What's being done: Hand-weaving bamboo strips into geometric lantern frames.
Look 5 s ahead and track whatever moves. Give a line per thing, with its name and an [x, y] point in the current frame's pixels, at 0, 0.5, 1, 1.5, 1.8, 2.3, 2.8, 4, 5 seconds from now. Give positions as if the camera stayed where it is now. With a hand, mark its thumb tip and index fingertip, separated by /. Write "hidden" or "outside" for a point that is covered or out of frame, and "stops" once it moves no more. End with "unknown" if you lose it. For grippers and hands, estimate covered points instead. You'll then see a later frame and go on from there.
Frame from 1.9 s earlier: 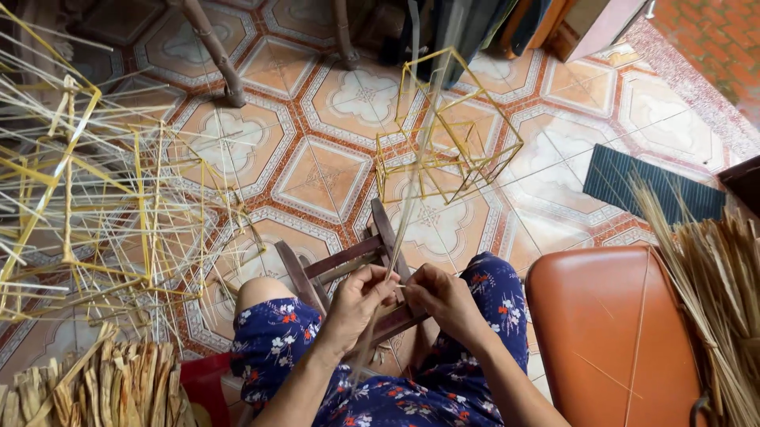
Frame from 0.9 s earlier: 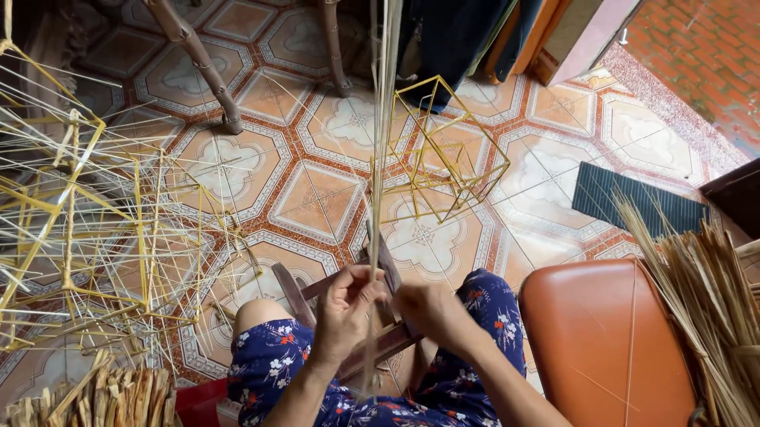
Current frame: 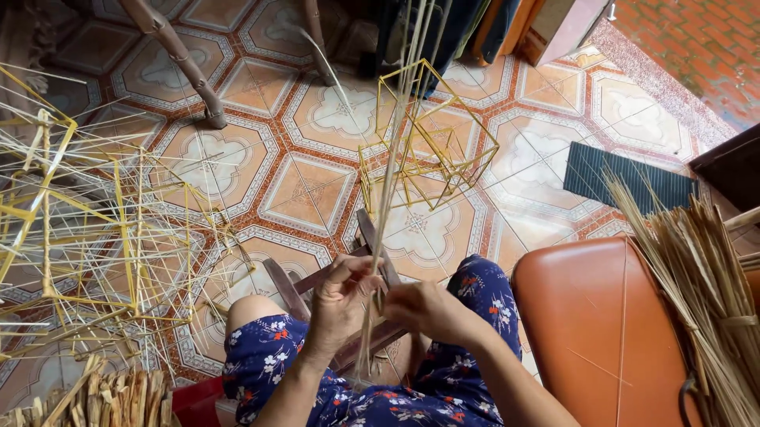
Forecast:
thin bundle of bamboo sticks: [385, 213] [354, 175] [611, 405] outside hidden hidden hidden hidden hidden
thick bundle of pale bamboo sticks: hidden hidden hidden hidden hidden [664, 317] [595, 307] [470, 217] [578, 158]
left hand: [382, 283]/[383, 266] [373, 267]/[374, 259] [501, 323]/[511, 267] [484, 353]/[502, 334] [477, 352]/[499, 331] [468, 355]/[489, 329] [470, 356]/[491, 333] [488, 239]/[499, 242] [623, 180]/[619, 181]
right hand: [388, 302]/[395, 307] [374, 288]/[367, 282] [584, 302]/[568, 289] outside outside [661, 331]/[676, 328] [600, 326]/[595, 327] [619, 286]/[612, 276] [568, 244]/[558, 234]

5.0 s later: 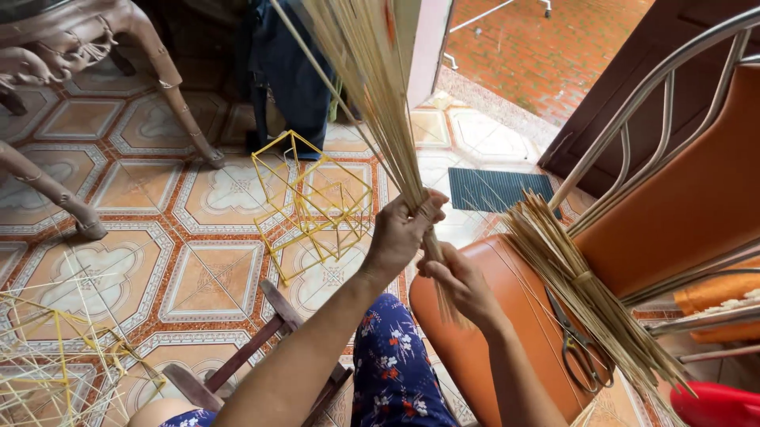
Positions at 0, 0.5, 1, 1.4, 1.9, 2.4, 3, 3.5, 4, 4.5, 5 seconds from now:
thick bundle of pale bamboo sticks: [410, 190] [344, 237] [285, 262] [268, 285] [236, 298] [243, 301] [225, 303] [97, 292] [462, 183] [480, 245] [499, 299]
short dried tie strip: hidden [365, 251] [314, 276] [318, 312] [314, 347] [301, 341] [301, 360] [402, 408] [402, 408] [402, 408] [419, 403]
left hand: [438, 201]/[445, 201] [335, 192]/[351, 209] [243, 195]/[267, 211] [250, 231]/[275, 245] [208, 240]/[246, 265] [236, 245]/[262, 262] [217, 236]/[235, 251] [39, 253]/[80, 262] [487, 198]/[501, 220] [422, 285]/[418, 276] outside/[405, 400]
right hand: [429, 263]/[422, 256] [363, 271]/[356, 282] [349, 294]/[328, 305] [339, 322]/[340, 313] [324, 345]/[314, 335] [303, 347]/[300, 337] [305, 380]/[304, 378] [466, 380]/[463, 366] [444, 282]/[443, 289] [520, 326]/[520, 331] [520, 365]/[540, 346]

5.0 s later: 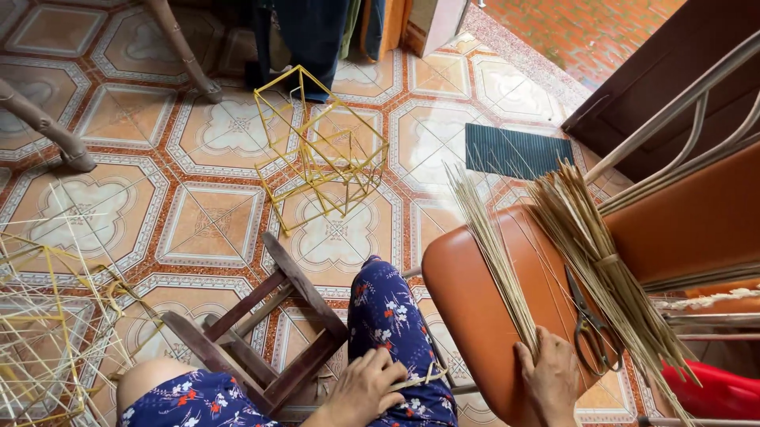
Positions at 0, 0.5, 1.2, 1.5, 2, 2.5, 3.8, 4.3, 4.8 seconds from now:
thick bundle of pale bamboo sticks: [505, 279] [446, 206] stops
yellow wire lantern frame: [321, 133] [321, 133] [319, 148] [298, 199] [263, 303] [263, 301] [296, 264] stops
left hand: [400, 403]/[400, 374] [192, 361]/[198, 347] [171, 394]/[153, 388] [151, 387]/[125, 384] [188, 372]/[195, 352] [200, 364]/[212, 354] outside outside outside
right hand: [519, 345]/[541, 327] [397, 257]/[397, 239] [360, 159]/[353, 156] [373, 151]/[362, 161] [308, 193]/[318, 211] [321, 230]/[319, 220] [358, 238]/[357, 219] stops

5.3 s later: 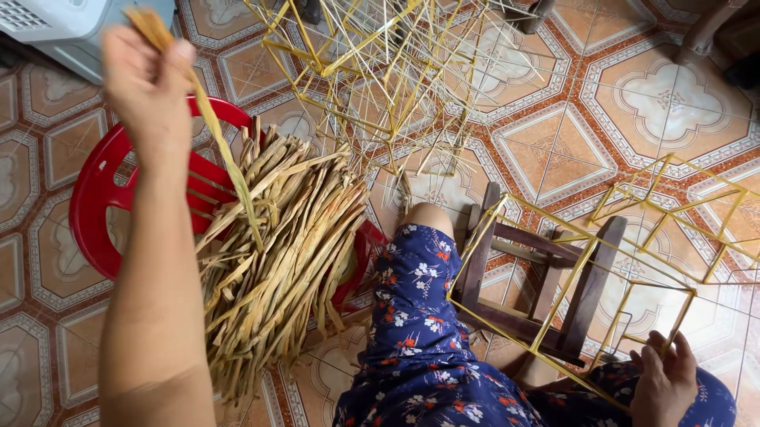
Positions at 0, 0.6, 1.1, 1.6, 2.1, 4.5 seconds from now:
yellow wire lantern frame: [572, 291] [551, 301] [598, 316] stops
flat dried fibre strip: [220, 136] [345, 236] [467, 332] [476, 332] [453, 337] hidden
left hand: [177, 46]/[161, 44] [486, 65]/[505, 39] [637, 364]/[640, 359] [637, 392]/[637, 377] [614, 390]/[605, 382] unknown
right hand: [649, 348]/[673, 335] [640, 343]/[665, 332] [640, 389]/[641, 369] [623, 388]/[623, 374] [606, 381]/[606, 376] unknown

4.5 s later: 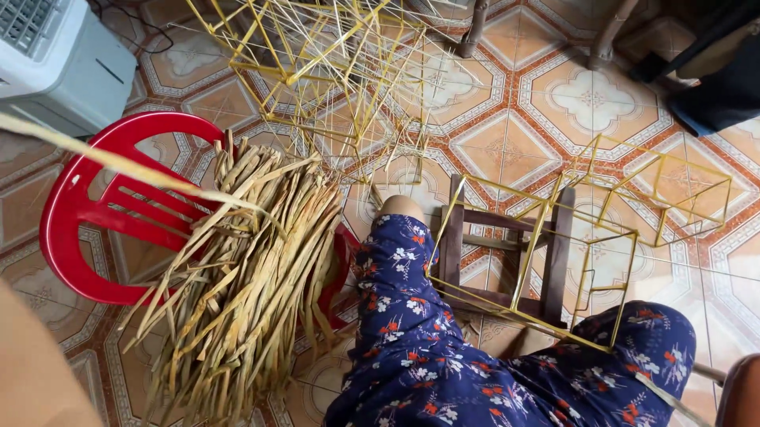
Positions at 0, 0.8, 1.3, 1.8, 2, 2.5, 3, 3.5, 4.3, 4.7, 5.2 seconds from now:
yellow wire lantern frame: [534, 261] [534, 261] [534, 261] [534, 261] [523, 252] [541, 260] [525, 238] [522, 236] [517, 225] [524, 227] [524, 237]
flat dried fibre strip: hidden hidden [492, 318] [496, 327] [522, 309] [578, 304] [521, 320] [446, 288] [450, 301] [450, 289] [496, 203]
flat dried fibre strip, greenish split piece: hidden [247, 265] [261, 233] stops

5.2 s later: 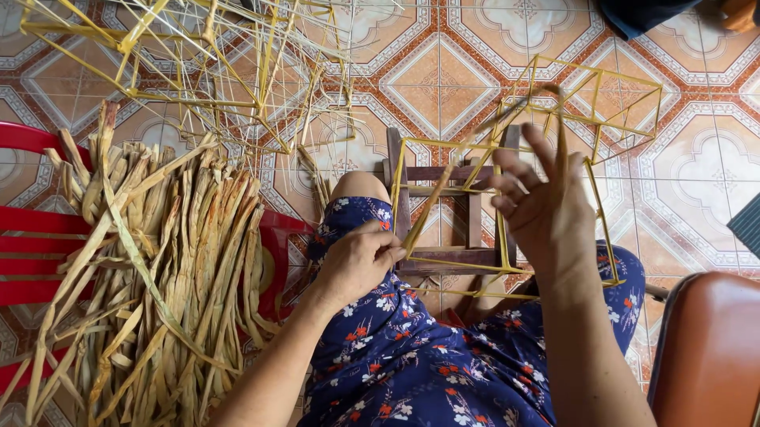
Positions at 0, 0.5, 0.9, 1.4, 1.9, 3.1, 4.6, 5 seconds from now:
yellow wire lantern frame: [499, 219] [507, 214] [512, 218] [519, 214] [509, 220] [507, 220] [494, 198] [496, 200]
flat dried fibre strip: [457, 166] [429, 187] [434, 189] [430, 195] [410, 197] [407, 195] [408, 180] [411, 177]
single thin bamboo stick: hidden hidden hidden hidden hidden outside [382, 277] [380, 279]
left hand: [402, 251]/[395, 251] [403, 250]/[395, 247] [403, 245]/[397, 240] [405, 247]/[393, 250] [384, 243]/[377, 251] [385, 240]/[381, 251] [389, 230]/[389, 225] [388, 229]/[382, 218]
right hand: [565, 158]/[511, 144] [411, 229]/[417, 234] [422, 225]/[423, 226] [580, 301]/[573, 286] outside outside/[756, 372] [412, 177]/[415, 183] [411, 189]/[414, 191]

